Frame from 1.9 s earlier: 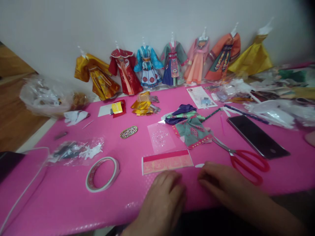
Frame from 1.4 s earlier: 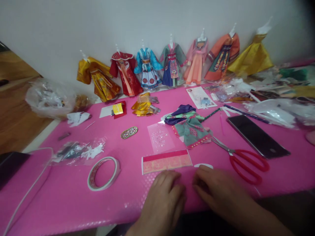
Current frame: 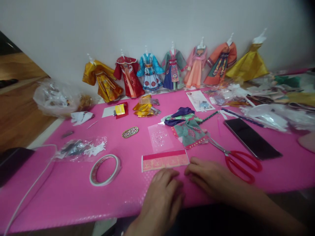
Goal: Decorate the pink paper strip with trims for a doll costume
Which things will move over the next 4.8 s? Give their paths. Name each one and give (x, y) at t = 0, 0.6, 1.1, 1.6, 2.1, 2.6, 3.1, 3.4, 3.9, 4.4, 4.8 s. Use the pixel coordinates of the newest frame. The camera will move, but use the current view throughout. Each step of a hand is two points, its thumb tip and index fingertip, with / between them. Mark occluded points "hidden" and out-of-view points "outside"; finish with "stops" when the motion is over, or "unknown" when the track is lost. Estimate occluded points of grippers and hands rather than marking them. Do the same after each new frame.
left hand: (180, 193)/(185, 186) (180, 193)/(185, 185) (169, 194)/(173, 177) (175, 197)/(174, 175) (171, 191)/(173, 174) (175, 193)/(173, 173) (176, 196)/(173, 173) (176, 196)/(173, 173) (170, 191)/(171, 173) (171, 185)/(170, 165) (174, 184)/(171, 166)
right hand: (191, 175)/(189, 180) (192, 174)/(192, 179) (182, 156)/(183, 163) (171, 151)/(171, 156) (181, 145)/(181, 151) (170, 152)/(170, 158) (170, 152)/(170, 158) (170, 153)/(170, 158) (170, 153)/(170, 158) (170, 153)/(170, 158) (174, 149)/(173, 153)

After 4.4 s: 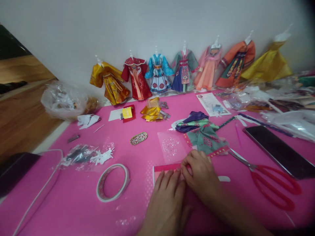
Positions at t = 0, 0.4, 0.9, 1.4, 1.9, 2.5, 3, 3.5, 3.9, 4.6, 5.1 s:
left hand: (189, 203)/(186, 179) (192, 203)/(186, 180) (191, 199)/(186, 178) (185, 203)/(184, 185) (186, 207)/(184, 181) (184, 208)/(184, 182) (184, 207)/(184, 181) (185, 207)/(184, 182) (184, 206)/(183, 182) stops
right hand: (185, 164)/(185, 169) (190, 161)/(188, 164) (213, 181)/(200, 174) (211, 180)/(200, 178) (193, 178)/(184, 178) (195, 178)/(185, 175) (194, 179)/(182, 176) (198, 180)/(186, 177) (196, 182)/(185, 175) (188, 169)/(185, 175) (186, 167)/(184, 172)

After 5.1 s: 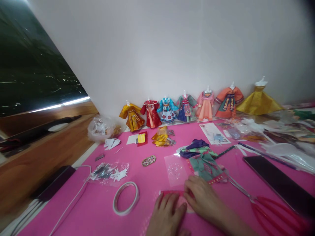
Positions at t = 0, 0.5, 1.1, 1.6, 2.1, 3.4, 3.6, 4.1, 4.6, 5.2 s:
left hand: outside/(186, 204) outside/(187, 205) outside/(188, 205) outside/(188, 206) (187, 235)/(188, 206) (188, 233)/(188, 205) (188, 232)/(188, 205) (188, 233)/(188, 205) (184, 227)/(186, 205) (178, 196)/(185, 193)
right hand: (189, 191)/(187, 196) (188, 191)/(188, 197) (187, 191)/(188, 198) (186, 191)/(187, 196) (191, 185)/(190, 191) (194, 199)/(189, 203) (194, 198)/(189, 203) (194, 198)/(186, 201) (193, 190)/(192, 192) (192, 189)/(192, 193)

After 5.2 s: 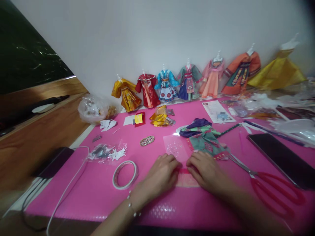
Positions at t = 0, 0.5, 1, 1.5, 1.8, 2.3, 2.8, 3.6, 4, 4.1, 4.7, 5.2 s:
pink strip with red border: (184, 177) (186, 179) (191, 185) (193, 185) (193, 184) (193, 186) (192, 187) (190, 185) (188, 185) (185, 184) (187, 180) (190, 180)
left hand: (176, 173)/(182, 170) (177, 180)/(182, 177) (189, 185)/(183, 183) (195, 184)/(187, 184) (195, 186)/(186, 184) (194, 186)/(185, 186) (193, 185)/(185, 185) (189, 182)/(182, 184) (184, 180)/(179, 183) (183, 179)/(179, 183) (177, 174)/(181, 176) (174, 166)/(177, 162)
right hand: (190, 166)/(189, 170) (194, 171)/(194, 174) (194, 180)/(193, 169) (196, 181)/(195, 171) (196, 181)/(196, 171) (193, 182)/(195, 174) (192, 183)/(195, 175) (191, 174)/(194, 173) (190, 175)/(193, 171) (190, 173)/(192, 171) (195, 169)/(193, 173) (186, 144)/(185, 147)

